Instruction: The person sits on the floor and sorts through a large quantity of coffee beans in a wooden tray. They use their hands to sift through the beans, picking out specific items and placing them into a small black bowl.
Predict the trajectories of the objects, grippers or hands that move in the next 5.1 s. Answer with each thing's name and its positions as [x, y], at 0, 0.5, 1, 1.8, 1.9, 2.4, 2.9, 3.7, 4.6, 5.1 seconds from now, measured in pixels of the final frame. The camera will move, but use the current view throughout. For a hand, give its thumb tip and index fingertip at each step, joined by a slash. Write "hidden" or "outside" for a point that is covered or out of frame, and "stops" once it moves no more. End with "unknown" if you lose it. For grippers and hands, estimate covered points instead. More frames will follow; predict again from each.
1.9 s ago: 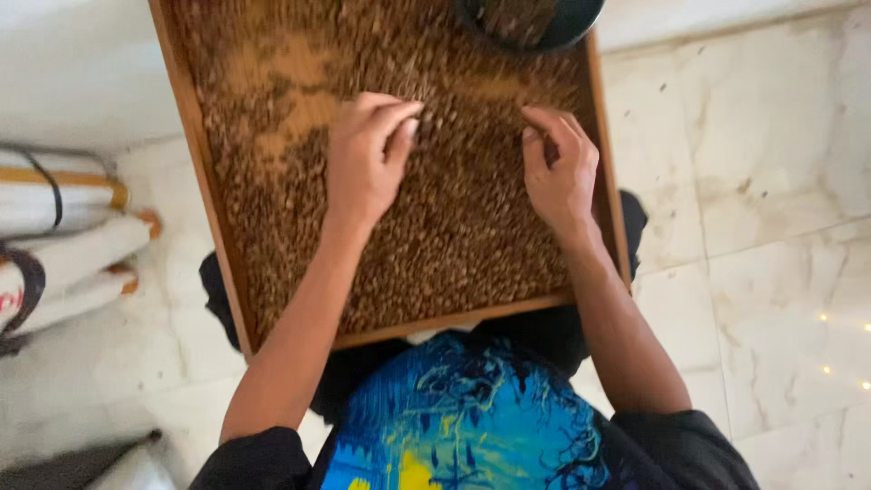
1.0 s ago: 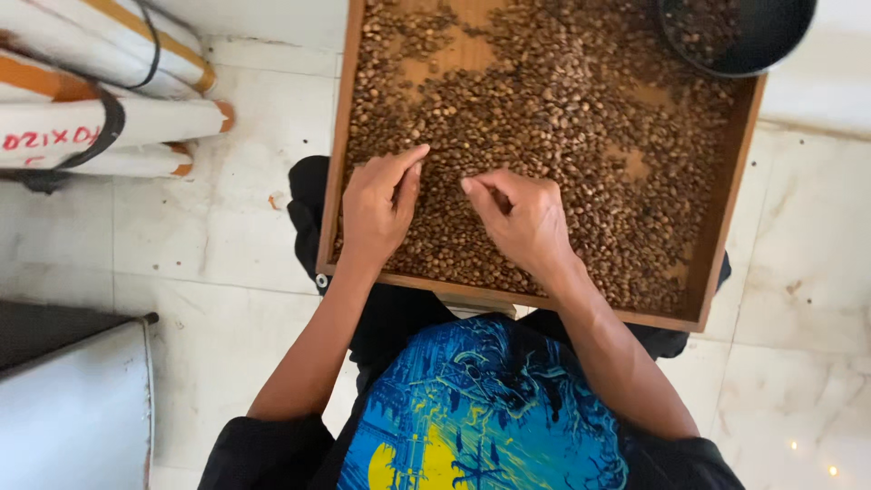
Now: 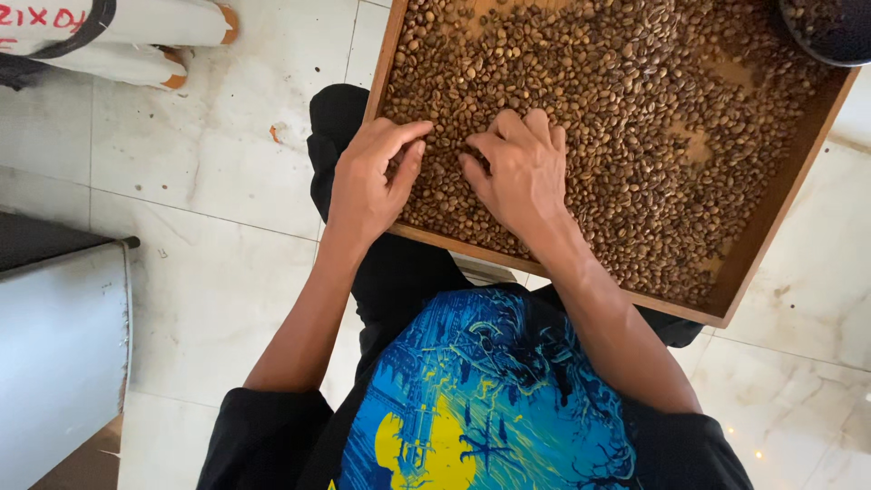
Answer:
pile of roasted coffee beans: [599, 129] [583, 142] [594, 139] [641, 104] [653, 99] [653, 99] [611, 134] [620, 132] [614, 147] [621, 149]
left hand: [419, 141]/[434, 126] [448, 148]/[464, 136] [491, 138]/[495, 131] [616, 117]/[606, 116] [745, 62]/[720, 75] [657, 77]/[660, 61] [566, 178]/[578, 155] [608, 187]/[620, 179] [598, 213]/[592, 209] [585, 197]/[589, 192]
right hand: [466, 156]/[473, 146] [585, 146]/[558, 170] [569, 182]/[564, 174] [664, 137]/[659, 131] [755, 88]/[757, 80] [753, 142]/[757, 117] [650, 188]/[673, 157] [706, 223]/[715, 201] [651, 269]/[647, 254] [585, 245]/[582, 242]

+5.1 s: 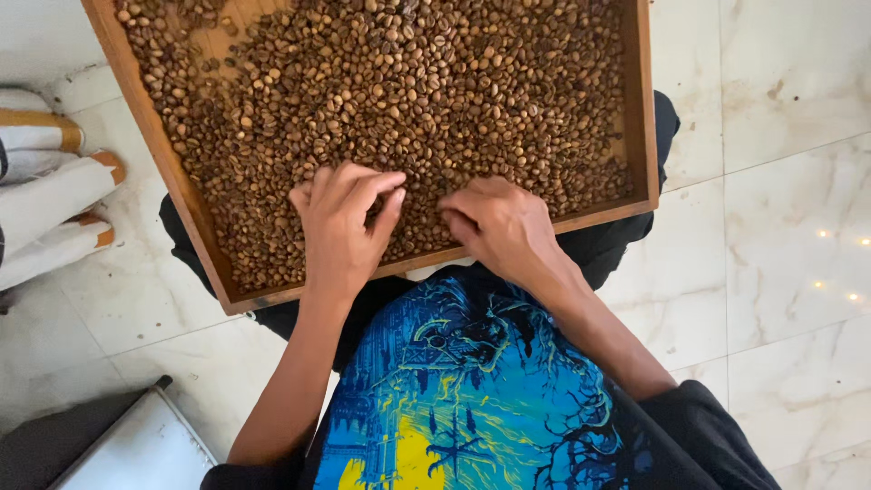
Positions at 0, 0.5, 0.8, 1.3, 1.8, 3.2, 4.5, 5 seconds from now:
pile of roasted coffee beans: [395, 122] [386, 108] [388, 110] [382, 87] [385, 72] [382, 125] [365, 132] [354, 132]
left hand: [397, 185]/[402, 177] [400, 165]/[406, 153] [431, 126]/[414, 62] [451, 165]/[428, 102] [447, 68]/[455, 45] [344, 145]/[284, 83] [345, 153]/[323, 89] [321, 193]/[323, 178]
right hand: [451, 217]/[446, 215] [487, 161]/[489, 123] [469, 169]/[464, 130] [574, 70]/[569, 59] [530, 60]/[529, 48] [425, 151]/[412, 95] [389, 151]/[384, 87] [400, 189]/[404, 187]

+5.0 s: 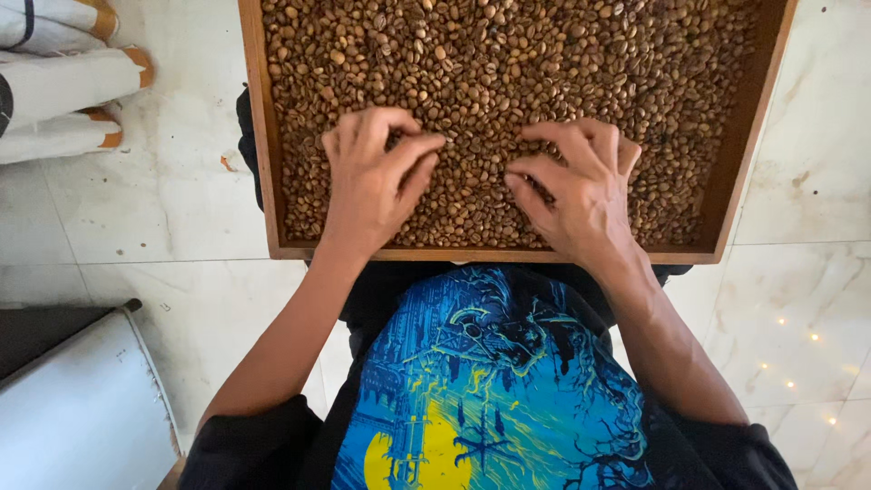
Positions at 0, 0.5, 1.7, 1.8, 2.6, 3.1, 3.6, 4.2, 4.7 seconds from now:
pile of roasted coffee beans: [497, 102] [510, 100] [519, 93] [521, 92] [520, 78] [535, 83] [535, 93] stops
left hand: [435, 155]/[439, 140] [472, 148]/[457, 149] [498, 140]/[493, 132] [498, 138]/[496, 132] outside [513, 113]/[521, 70] [492, 136]/[510, 111] [537, 137]/[547, 127] [575, 123]/[578, 120]
right hand: [508, 174]/[511, 172] [573, 142]/[561, 153] [531, 174]/[520, 181] [530, 177]/[524, 187] outside [677, 160]/[678, 121] [604, 153]/[617, 140] [600, 157]/[608, 148] [620, 154]/[630, 151]

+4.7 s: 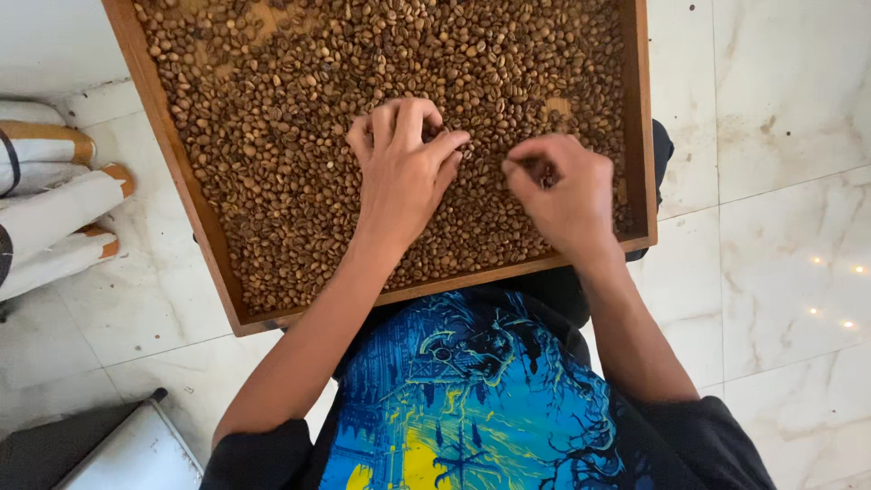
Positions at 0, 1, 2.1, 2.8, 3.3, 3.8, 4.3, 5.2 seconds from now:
pile of roasted coffee beans: [408, 136] [385, 124] [367, 146] [378, 144] [380, 139] [378, 138] [368, 140] [350, 112]
left hand: [456, 147]/[457, 144] outside [279, 215]/[237, 173] [327, 191]/[295, 151] [334, 194]/[294, 151] [334, 195]/[295, 152] [343, 197]/[298, 152] [298, 214]/[254, 169]
right hand: [507, 163]/[513, 158] outside [380, 179]/[386, 117] [348, 178]/[348, 139] [331, 166]/[320, 153] [329, 163]/[322, 151] [324, 181]/[324, 171] [270, 192]/[270, 143]

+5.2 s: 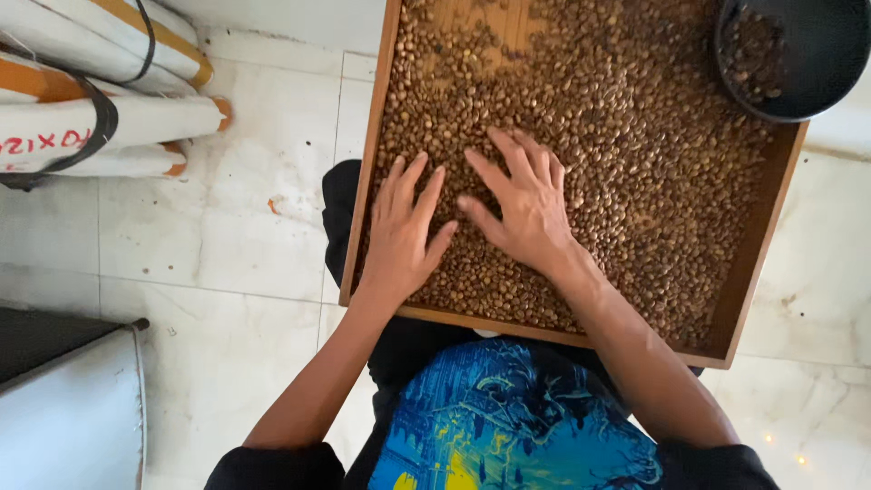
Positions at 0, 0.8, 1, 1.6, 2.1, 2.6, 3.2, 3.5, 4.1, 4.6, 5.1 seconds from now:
pile of roasted coffee beans: [572, 163] [569, 190] [566, 197] [567, 197] [570, 195] [564, 168] [590, 171] stops
left hand: [457, 220]/[444, 169] [474, 251]/[470, 216] [460, 234]/[469, 216] [461, 229]/[475, 213] [455, 215]/[463, 197] [435, 209]/[444, 192] [438, 221]/[435, 184] [429, 222]/[434, 201] [461, 214]/[470, 202] [588, 218]/[599, 188] [721, 130]/[741, 107]
right hand: [458, 195]/[469, 155] [518, 246]/[525, 209] [558, 223]/[546, 202] [569, 229]/[561, 213] [514, 183]/[517, 178] [489, 193]/[490, 187] [446, 189]/[441, 205] [441, 191]/[435, 202] [508, 195]/[501, 178] [593, 214]/[594, 195] [739, 151]/[742, 138]

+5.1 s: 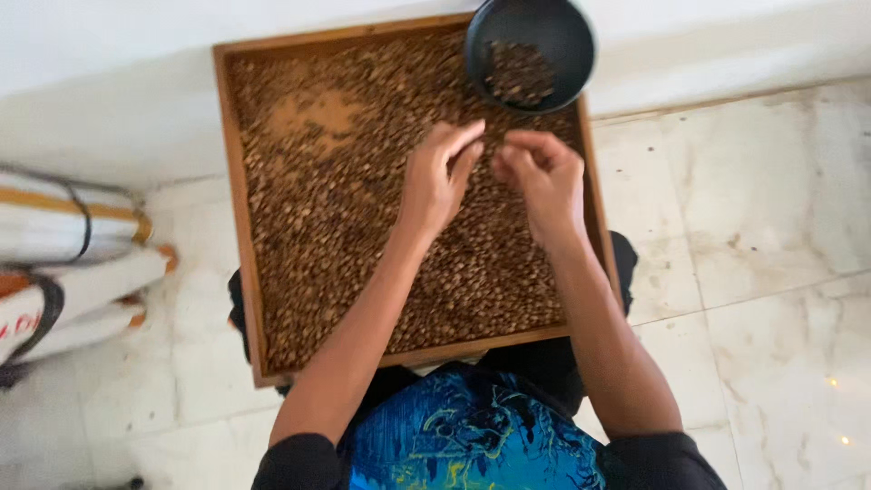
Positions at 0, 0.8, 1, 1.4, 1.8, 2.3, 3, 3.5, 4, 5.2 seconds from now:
small black bowl: [529, 52] [529, 52] [529, 52] [529, 52] [529, 52] [529, 52] [529, 52] [529, 52] [529, 52] [514, 135]
pile of roasted coffee beans: [408, 204] [413, 207] [417, 207] [416, 211] [428, 224] [422, 224] [404, 214] stops
left hand: [477, 140]/[484, 120] [456, 188]/[463, 176] [464, 191]/[471, 184] [494, 193]/[487, 195] [428, 243]/[428, 242] [453, 235]/[451, 235] [504, 250]/[512, 246] [536, 149]/[542, 136] [474, 139]/[480, 133] [452, 141]/[443, 130]
right hand: [506, 148]/[506, 138] [499, 188]/[508, 183] [503, 202]/[508, 201] [541, 223]/[542, 223] [499, 256]/[492, 249] [492, 249]/[491, 240] [561, 248]/[546, 236] [552, 163]/[551, 130] [566, 147]/[549, 123] [562, 174]/[558, 152]

